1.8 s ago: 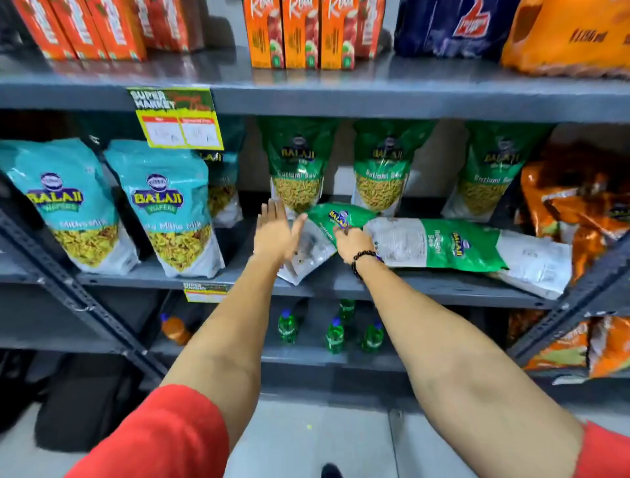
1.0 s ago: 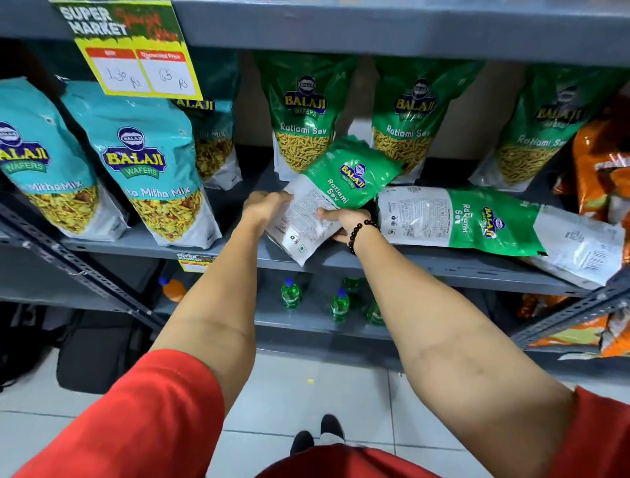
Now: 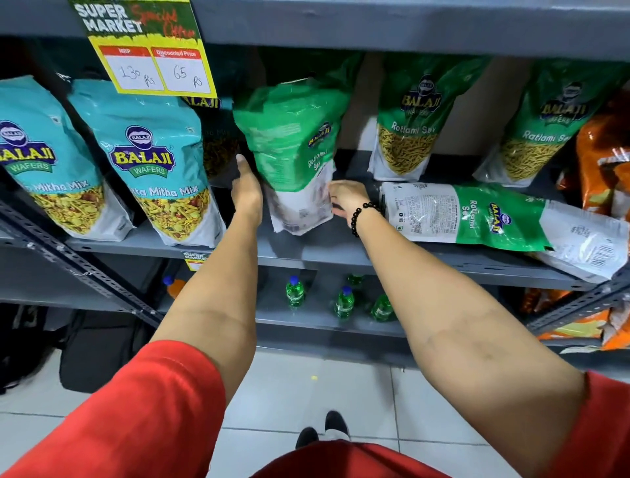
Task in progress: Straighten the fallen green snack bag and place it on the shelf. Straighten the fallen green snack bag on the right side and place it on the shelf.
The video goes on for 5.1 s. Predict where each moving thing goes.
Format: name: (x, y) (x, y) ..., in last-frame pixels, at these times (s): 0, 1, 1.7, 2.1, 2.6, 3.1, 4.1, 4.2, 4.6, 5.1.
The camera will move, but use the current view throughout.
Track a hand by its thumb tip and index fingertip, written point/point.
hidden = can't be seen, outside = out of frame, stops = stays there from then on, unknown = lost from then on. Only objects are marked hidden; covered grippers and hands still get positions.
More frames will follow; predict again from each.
green Balaji Ratlami Sev bag: (295, 158) (309, 151) (288, 176) (287, 176) (283, 181) stops
green Balaji Ratlami Sev bag: (463, 215) (463, 215) (463, 215) (463, 215) (463, 215) (465, 216) (430, 169) (429, 169) (419, 171) (429, 161)
left hand: (237, 153)/(252, 174) (299, 197)/(280, 174) (285, 217)/(257, 200) (284, 223)/(250, 206) (338, 246)/(307, 247) (434, 192)/(401, 190) (375, 153)/(374, 172) (373, 157)/(374, 174) (371, 165)/(370, 180) (394, 192)/(369, 175)
right hand: (326, 190)/(319, 192) (316, 200)/(330, 185) (295, 221)/(309, 210) (299, 228)/(325, 205) (392, 233)/(409, 226) (472, 212)/(470, 234) (471, 161)/(468, 191) (476, 158)/(451, 197) (441, 216)/(441, 202) (440, 200)/(466, 183)

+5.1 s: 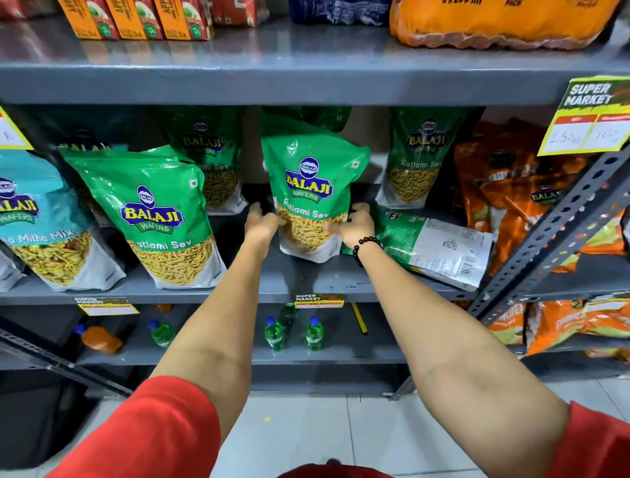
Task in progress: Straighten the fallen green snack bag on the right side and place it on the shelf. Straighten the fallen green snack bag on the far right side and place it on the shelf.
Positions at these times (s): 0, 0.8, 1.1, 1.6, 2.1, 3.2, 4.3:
green Balaji Ratlami Sev bag: (310, 191) (306, 203) (305, 216) stops
green Balaji Ratlami Sev bag: (431, 246) (431, 246) (431, 246) (431, 246) (431, 246) (428, 234) (447, 191)
left hand: (282, 222)/(263, 207) (305, 241)/(270, 227) (305, 254)/(266, 240) (305, 260)/(266, 248) (368, 284)/(332, 280) (361, 217)/(356, 231) (378, 188)/(379, 201)
right hand: (323, 226)/(351, 209) (314, 236)/(335, 222) (310, 253)/(332, 235) (315, 258)/(352, 229) (391, 264)/(415, 249) (443, 209)/(434, 209) (440, 225)/(464, 212)

